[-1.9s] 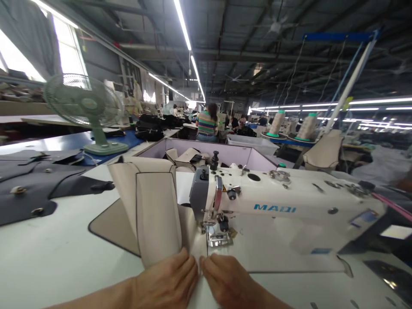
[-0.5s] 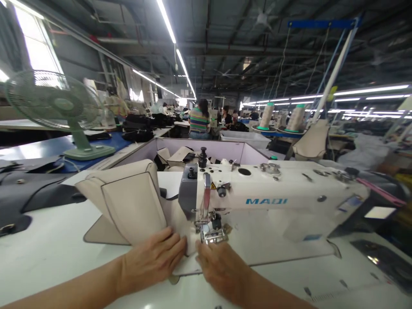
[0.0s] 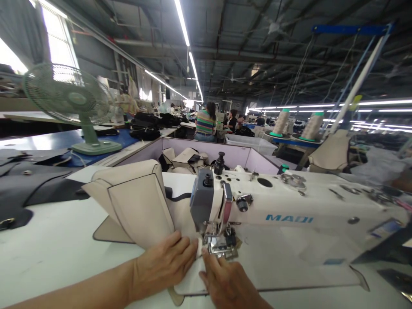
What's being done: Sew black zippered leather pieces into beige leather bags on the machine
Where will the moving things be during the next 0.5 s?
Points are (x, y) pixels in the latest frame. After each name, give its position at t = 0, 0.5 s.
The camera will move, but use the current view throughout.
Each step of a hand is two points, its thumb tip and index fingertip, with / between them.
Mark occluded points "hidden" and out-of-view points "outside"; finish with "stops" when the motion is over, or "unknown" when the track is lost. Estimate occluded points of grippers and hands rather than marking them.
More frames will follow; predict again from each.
left hand: (189, 256)/(196, 249) (190, 248)/(193, 244)

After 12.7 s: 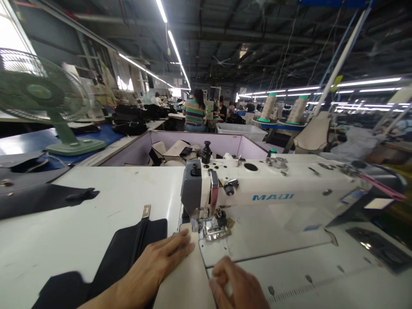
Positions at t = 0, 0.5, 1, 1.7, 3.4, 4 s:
beige leather bag panel with metal clasp: (185, 279) (184, 280) (193, 271) (196, 268) (189, 261) hidden
metal swing-away seam guide: (217, 231) (216, 228) (229, 239) stops
left hand: (183, 261)/(201, 244) (179, 259)/(194, 243) (192, 262)/(198, 246) (186, 252)/(203, 242) (188, 250)/(203, 230) outside
right hand: (221, 268)/(217, 269) (220, 251)/(218, 256) (212, 282)/(205, 280) (213, 280)/(206, 279) (211, 273)/(203, 271) (211, 284)/(203, 298)

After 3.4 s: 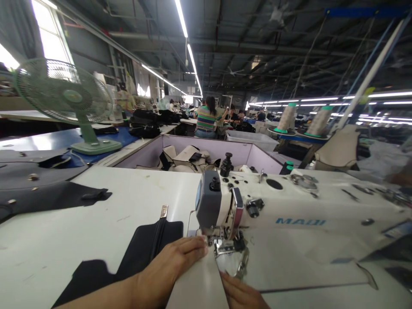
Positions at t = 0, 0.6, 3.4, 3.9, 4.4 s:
beige leather bag panel with metal clasp: (198, 285) hidden (96, 283) (92, 271) (99, 256)
metal swing-away seam guide: (242, 262) (242, 262) (225, 248) (229, 249) (229, 249)
left hand: (199, 272)/(216, 250) outside unknown
right hand: (222, 303)/(213, 298) outside (224, 270)/(218, 262) (218, 278)/(212, 259) (225, 276)/(211, 263)

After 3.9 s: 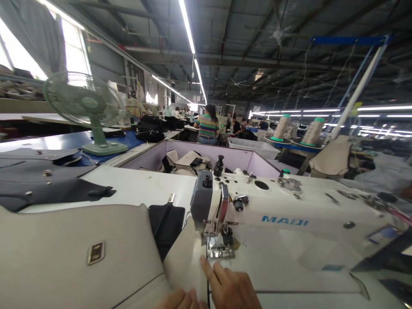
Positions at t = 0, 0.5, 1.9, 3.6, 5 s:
beige leather bag panel with metal clasp: (93, 257) (101, 244) (112, 217) (112, 208) (107, 207)
right hand: (208, 277)/(203, 257) (215, 275)/(202, 262) (206, 263)/(201, 263) (206, 264)/(202, 253) unknown

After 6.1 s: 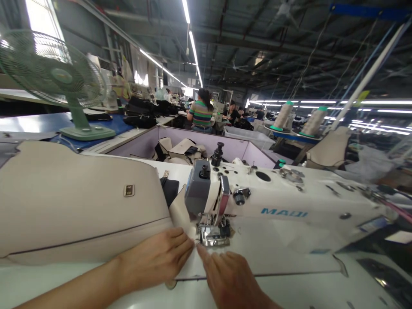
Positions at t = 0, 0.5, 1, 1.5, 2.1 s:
beige leather bag panel with metal clasp: (90, 206) (107, 191) (102, 194) (100, 193) (94, 194)
left hand: (186, 255)/(187, 256) (191, 245)/(189, 249) (190, 243)/(189, 247) (190, 242)/(189, 246) (190, 241)/(192, 241)
right hand: (212, 263)/(200, 248) (208, 251)/(198, 238) (208, 250)/(198, 237) (207, 250)/(198, 247) (211, 249)/(204, 250)

